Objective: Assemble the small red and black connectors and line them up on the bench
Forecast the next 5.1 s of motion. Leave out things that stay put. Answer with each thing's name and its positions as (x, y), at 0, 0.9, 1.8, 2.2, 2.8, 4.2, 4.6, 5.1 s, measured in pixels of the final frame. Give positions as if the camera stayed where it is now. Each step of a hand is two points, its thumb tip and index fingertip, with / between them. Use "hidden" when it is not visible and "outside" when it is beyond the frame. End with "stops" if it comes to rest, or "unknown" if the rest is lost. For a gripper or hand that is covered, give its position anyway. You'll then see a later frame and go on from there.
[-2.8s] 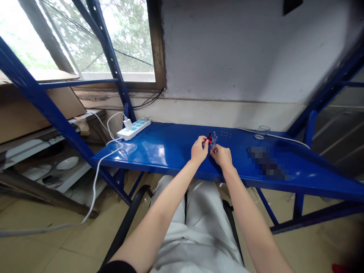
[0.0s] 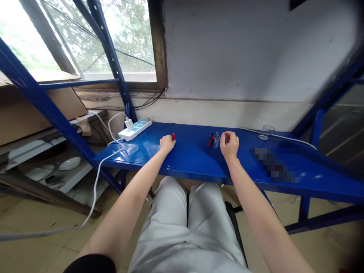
left hand: (175, 140)/(172, 141) (207, 146)/(210, 137) (205, 143)/(205, 143) (205, 143)/(205, 143) (204, 142)/(205, 142) (208, 147)/(210, 145) (208, 146)/(209, 144) (206, 142)/(206, 140)
right hand: (224, 135)/(222, 135) (216, 147)/(218, 149) (215, 147)/(217, 148) (214, 147)/(215, 149) (213, 148)/(214, 150) (210, 148)/(210, 148) (210, 148)/(210, 148) (207, 147)/(208, 149)

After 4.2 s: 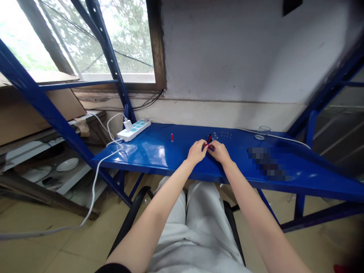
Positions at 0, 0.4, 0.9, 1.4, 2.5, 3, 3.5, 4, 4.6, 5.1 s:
red connector: (207, 145) (207, 145) (205, 143) (181, 138) (177, 137) stops
left hand: (206, 147)/(208, 145) (206, 146)/(207, 145) (204, 142)/(204, 140) (158, 136)/(160, 135) (195, 146)/(197, 142) (209, 145)/(212, 140) (203, 141)/(204, 140) (201, 140)/(202, 139) (205, 143)/(206, 141) (205, 144)/(205, 143)
right hand: (208, 148)/(208, 148) (208, 148)/(208, 148) (205, 148)/(206, 149) (180, 142)/(181, 142) (210, 133)/(209, 132) (215, 146)/(217, 145) (214, 145)/(215, 145) (210, 146)/(211, 147) (207, 146)/(209, 147) (206, 147)/(207, 147)

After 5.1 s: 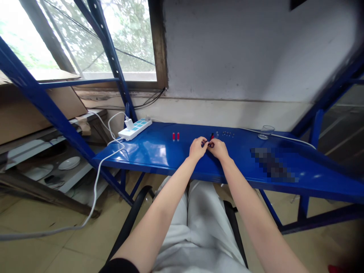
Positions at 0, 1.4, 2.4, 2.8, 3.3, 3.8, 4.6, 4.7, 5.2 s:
black connector: (208, 143) (182, 137) stops
left hand: (207, 143)/(207, 142) (161, 135)/(165, 137) (210, 144)/(215, 135) (210, 141)/(212, 140) (210, 139)/(209, 139) (208, 137)/(208, 137) (210, 140)/(210, 139) stops
right hand: (208, 146)/(209, 147) (181, 142)/(183, 141) (216, 144)/(218, 143) (215, 142)/(217, 142) (215, 142)/(215, 143) (215, 144)/(214, 145) (212, 143)/(212, 144) stops

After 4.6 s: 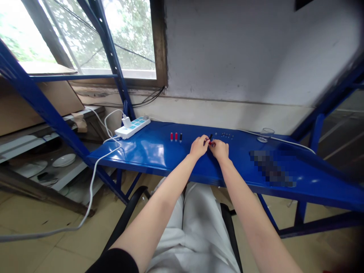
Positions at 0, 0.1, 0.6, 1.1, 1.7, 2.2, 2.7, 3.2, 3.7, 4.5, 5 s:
red connector: (209, 142) (209, 143) (208, 142) (205, 141) (191, 140) (185, 137) stops
black connector: (211, 136) (211, 136) (211, 136) (211, 136) (211, 136) (211, 136) (211, 136) (211, 136) (210, 138) (204, 143) (198, 139)
left hand: (208, 141)/(209, 140) (208, 142)/(209, 140) (208, 142)/(209, 140) (198, 143)/(198, 137) (174, 138)/(177, 139) (176, 139)/(177, 140) (180, 141)/(181, 141) (183, 143)/(185, 143) (186, 144)/(188, 144) (200, 144)/(204, 139) (197, 140)/(199, 138)
right hand: (211, 144)/(211, 145) (210, 145)/(210, 146) (209, 145)/(209, 146) (204, 146)/(205, 146) (190, 144)/(191, 144) (185, 142)/(186, 142) (201, 144)/(200, 146) (208, 142)/(214, 142) (209, 140)/(211, 140) (203, 144)/(203, 147) (201, 144)/(202, 147)

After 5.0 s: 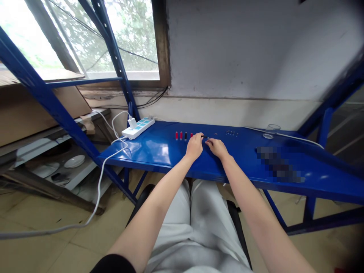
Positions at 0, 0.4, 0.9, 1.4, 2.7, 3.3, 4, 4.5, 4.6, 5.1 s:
black connector: (204, 137) (206, 139) (208, 141) (207, 141) (196, 137) stops
left hand: (202, 138)/(204, 136) (204, 140)/(206, 137) (207, 143)/(207, 142) (204, 143)/(206, 141) (186, 134)/(188, 135) (190, 135)/(192, 138) (192, 136)/(193, 142) stops
right hand: (206, 142)/(207, 145) (209, 142)/(207, 143) (210, 143)/(206, 140) (207, 143)/(206, 138) (195, 141)/(197, 141) (198, 143)/(199, 142) (200, 144)/(201, 143) (200, 143)/(200, 143) (198, 143)/(200, 142) (196, 141)/(197, 141)

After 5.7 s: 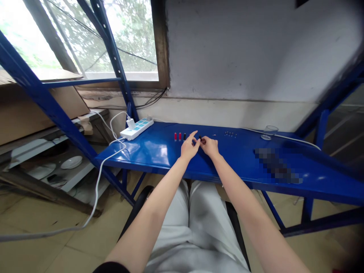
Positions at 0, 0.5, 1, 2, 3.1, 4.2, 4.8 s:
black connector: (199, 140) (200, 138) (203, 139) (198, 140) (197, 141) (215, 136) (213, 136)
left hand: (199, 141)/(198, 132) (198, 141)/(199, 138) (200, 141)/(201, 140) (194, 135)/(195, 146) (197, 136)/(196, 140) (198, 141)/(201, 143) (198, 142)/(201, 144)
right hand: (200, 141)/(200, 142) (207, 138)/(204, 136) (209, 135)/(204, 143) (205, 136)/(202, 145) (198, 143)/(199, 143) (213, 138)/(214, 140) (214, 139)/(214, 138)

